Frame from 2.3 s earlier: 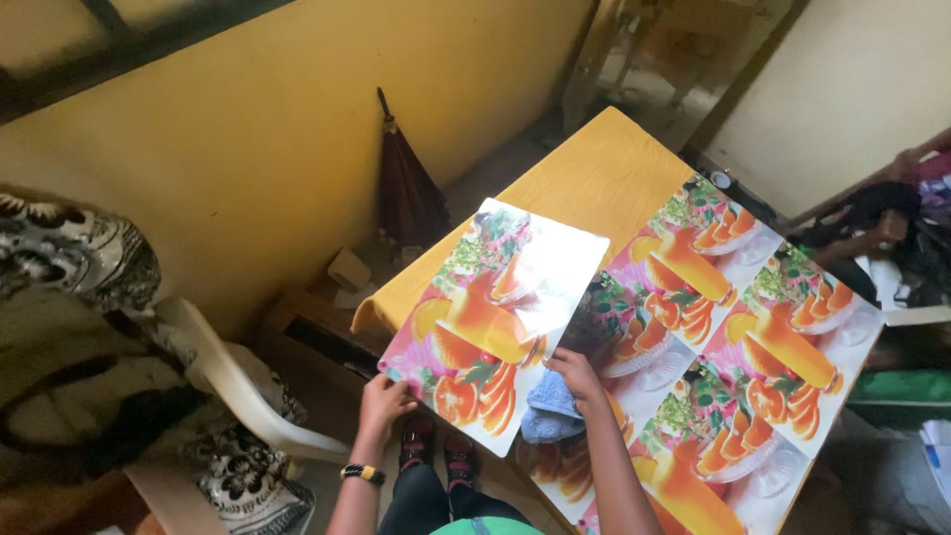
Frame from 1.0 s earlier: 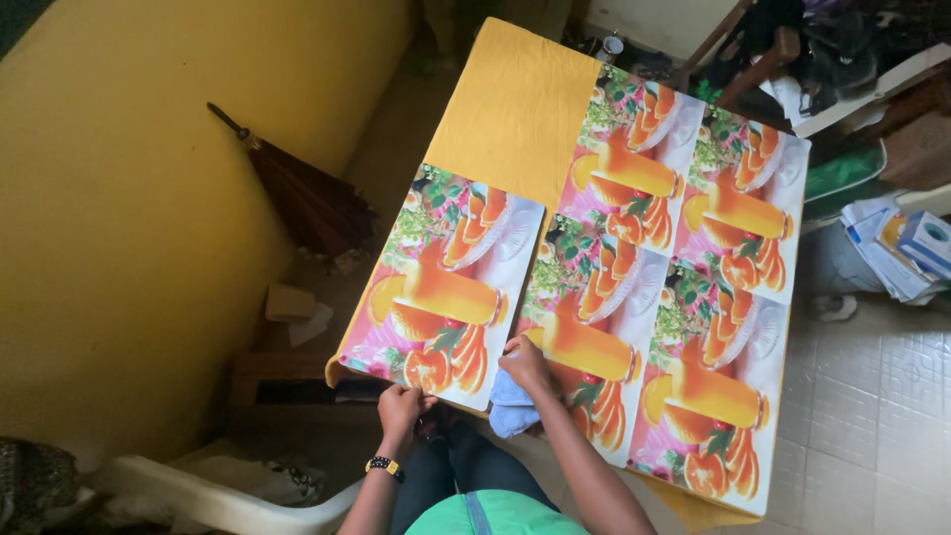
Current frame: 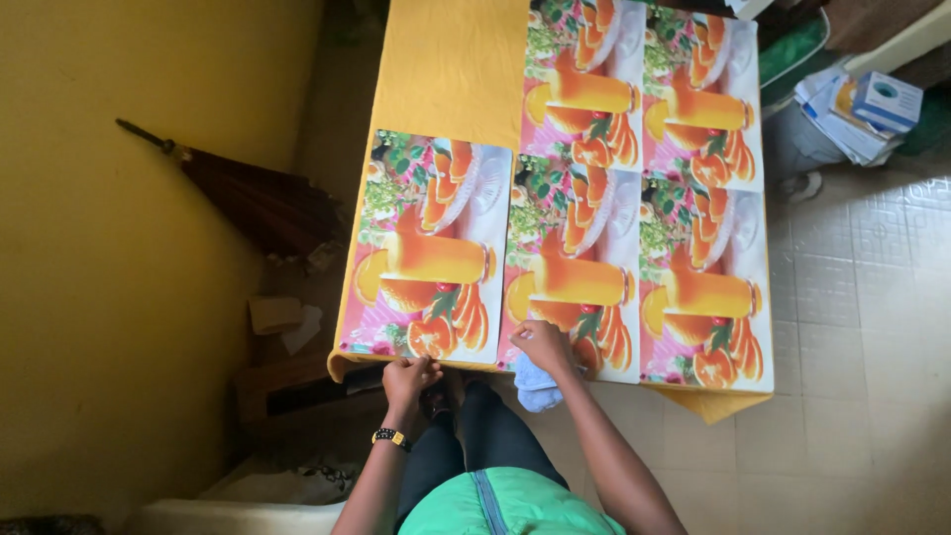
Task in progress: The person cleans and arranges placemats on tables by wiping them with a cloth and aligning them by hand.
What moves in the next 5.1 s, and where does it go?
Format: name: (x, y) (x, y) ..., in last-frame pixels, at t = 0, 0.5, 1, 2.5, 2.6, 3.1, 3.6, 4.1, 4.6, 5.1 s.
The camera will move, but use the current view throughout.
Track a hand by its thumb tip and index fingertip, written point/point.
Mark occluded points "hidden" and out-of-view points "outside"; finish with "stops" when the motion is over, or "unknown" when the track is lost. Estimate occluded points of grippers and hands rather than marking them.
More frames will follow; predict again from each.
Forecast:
light blue cloth: (536, 385) (526, 386) (527, 387) (562, 381) (561, 379) (521, 389) stops
left hand: (425, 355)/(429, 361) (427, 355)/(430, 364) (390, 347)/(397, 355) (472, 366)/(485, 324) (468, 361)/(482, 323) (467, 350)/(476, 345) (468, 354)/(476, 345) (465, 350)/(476, 342) (462, 355)/(476, 347) (467, 358)/(476, 352)
right hand: (511, 338)/(517, 335) (505, 352)/(512, 323) (501, 360)/(513, 316) (507, 368)/(515, 326) (505, 367)/(515, 328) (511, 360)/(515, 347) (523, 355)/(525, 345) (524, 354)/(526, 343) (524, 355)/(526, 345) (513, 362)/(516, 350)

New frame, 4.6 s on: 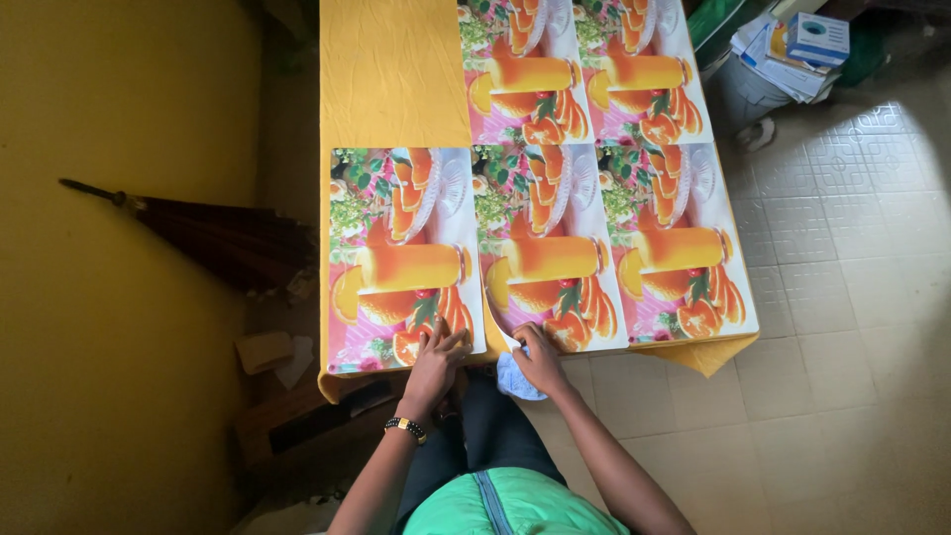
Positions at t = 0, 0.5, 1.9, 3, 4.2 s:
light blue cloth: (517, 377) (519, 378) (512, 383) (505, 344) (506, 340)
left hand: (455, 359)/(468, 348) (461, 360)/(469, 353) (396, 346)/(371, 332) (345, 365)/(342, 365) (357, 377)/(356, 381)
right hand: (517, 348)/(518, 338) (506, 356)/(508, 344) (482, 358)/(483, 336) (448, 369)/(444, 337) (444, 366)/(446, 328)

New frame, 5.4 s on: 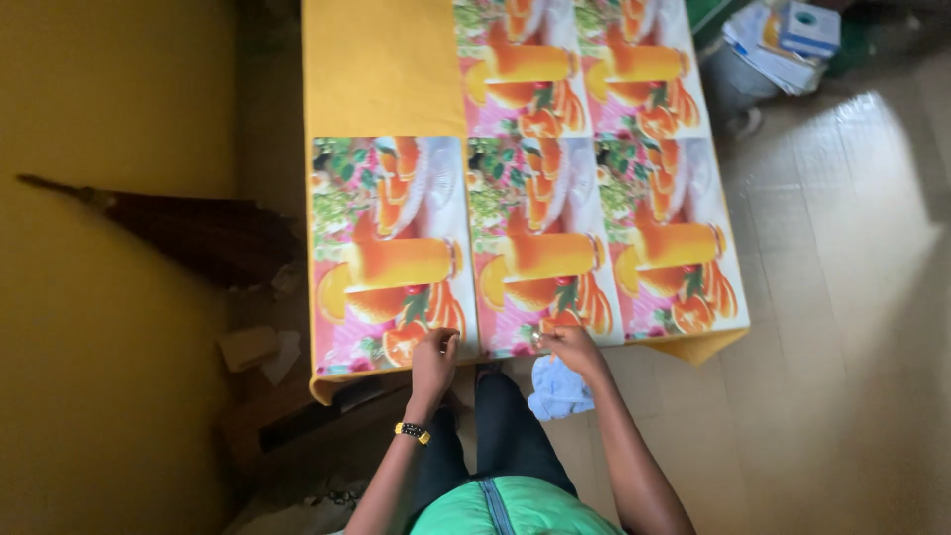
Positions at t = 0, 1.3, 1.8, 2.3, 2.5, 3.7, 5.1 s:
light blue cloth: (559, 388) (635, 362) (627, 364) (628, 363) (628, 363) (629, 363) (593, 360)
left hand: (454, 335)/(453, 331) (505, 323)/(484, 305) (476, 309)/(471, 275) (472, 311)/(472, 278) (473, 310)/(473, 277) (477, 314)/(475, 284) (479, 364)/(474, 324)
right hand: (541, 339)/(538, 342) (603, 327)/(615, 302) (601, 329)/(605, 293) (599, 328)/(601, 292) (600, 326)/(601, 289) (600, 328)/(600, 292) (535, 351)/(525, 316)

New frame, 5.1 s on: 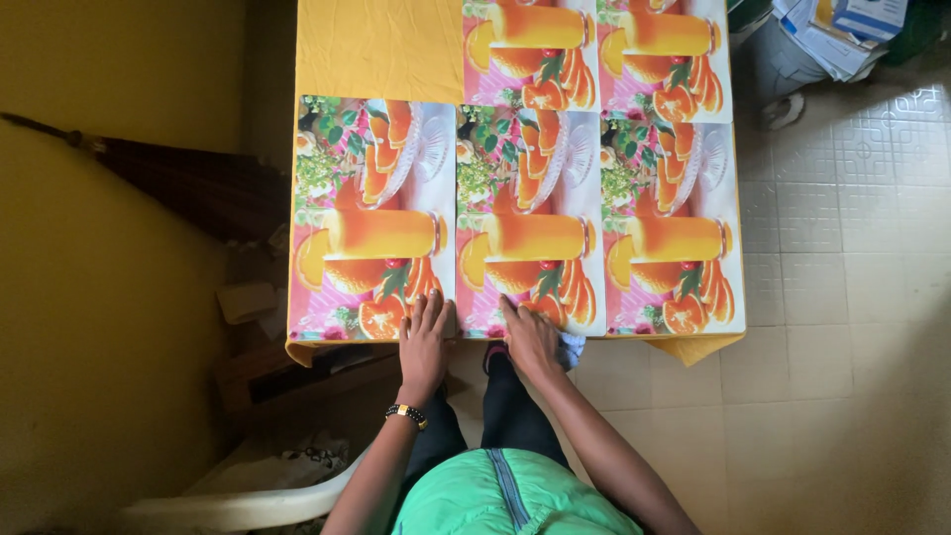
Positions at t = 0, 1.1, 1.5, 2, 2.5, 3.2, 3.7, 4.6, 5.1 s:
light blue cloth: (568, 349) (532, 342) (525, 338) (484, 356) (481, 354) (526, 351) (510, 374) (680, 358) (694, 359)
left hand: (448, 340)/(447, 300) (435, 295)/(438, 258) (440, 292)/(436, 254) (440, 286)/(435, 251) (443, 288)/(437, 251) (448, 301)/(444, 261) (456, 307)/(455, 277) (580, 335)/(585, 296) (588, 336)/(592, 310)
right hand: (510, 333)/(503, 297) (462, 348)/(476, 314) (469, 336)/(474, 327) (486, 329)/(486, 312) (485, 329)/(484, 317) (464, 342)/(456, 315) (499, 335)/(506, 316) (618, 346)/(624, 304) (630, 344)/(635, 309)

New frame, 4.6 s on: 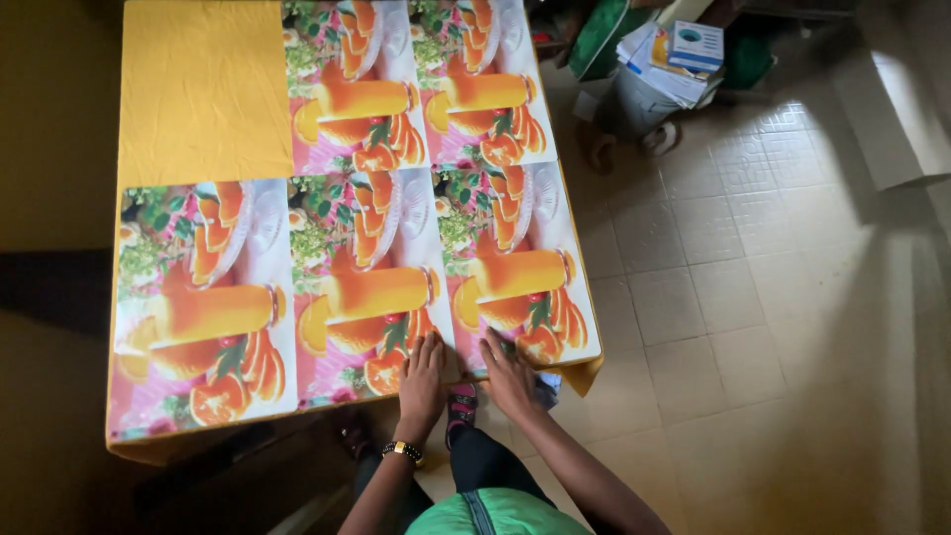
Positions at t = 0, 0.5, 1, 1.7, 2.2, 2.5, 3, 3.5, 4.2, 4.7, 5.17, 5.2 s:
light blue cloth: (545, 388) (555, 388) (519, 404) (517, 400) (519, 399) (516, 396) (517, 394) (514, 392) (555, 381) stops
left hand: (440, 380)/(438, 341) (445, 380)/(445, 353) (451, 373)/(443, 356) (446, 377)/(454, 353) (446, 378)/(454, 354) (442, 379)/(455, 354) (444, 378)/(453, 353) (445, 377)/(454, 351) (448, 380)/(458, 348) (447, 381)/(468, 348) stops
right hand: (486, 386)/(484, 342) (492, 382)/(492, 345) (500, 361)/(497, 355) (506, 358)/(497, 342) (507, 358)/(497, 343) (505, 358)/(496, 344) (504, 361)/(498, 354) (507, 358)/(498, 344) (491, 379)/(488, 355) stops

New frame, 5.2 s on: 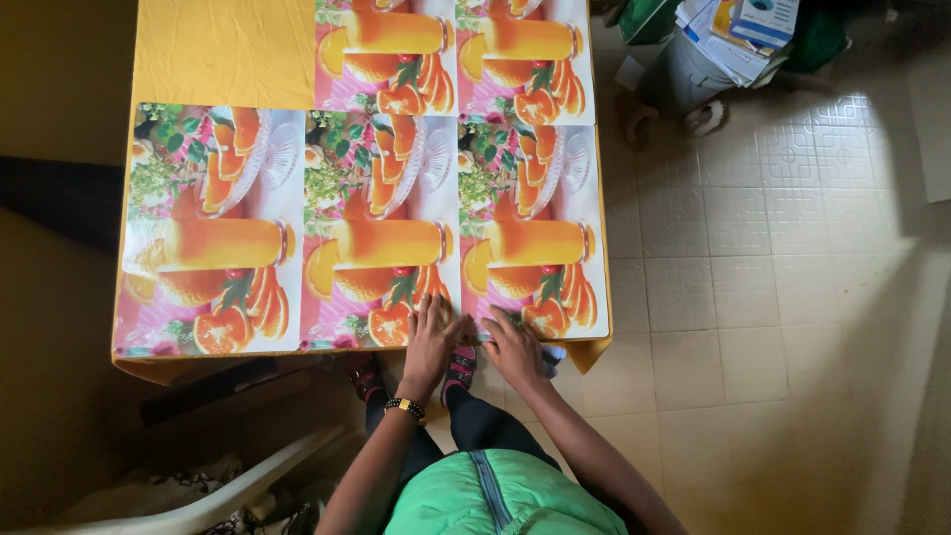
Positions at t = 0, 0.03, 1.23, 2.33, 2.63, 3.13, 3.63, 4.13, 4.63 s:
light blue cloth: (550, 357) (550, 357) (520, 369) (480, 266) (521, 210) (514, 159) (541, 158) (531, 240) (547, 297)
left hand: (450, 338)/(465, 313) (450, 338)/(465, 313) (454, 341)/(463, 310) (451, 310)/(455, 304) (441, 267)/(443, 261) (421, 232)/(429, 219) (430, 228)/(422, 202) stops
right hand: (486, 346)/(485, 320) (486, 345)/(485, 320) (497, 336)/(493, 314) (492, 282)/(479, 264) (514, 224)/(519, 201) (515, 157)/(524, 148) (527, 182)/(542, 157) (520, 264)/(536, 234) (539, 317)/(554, 298)

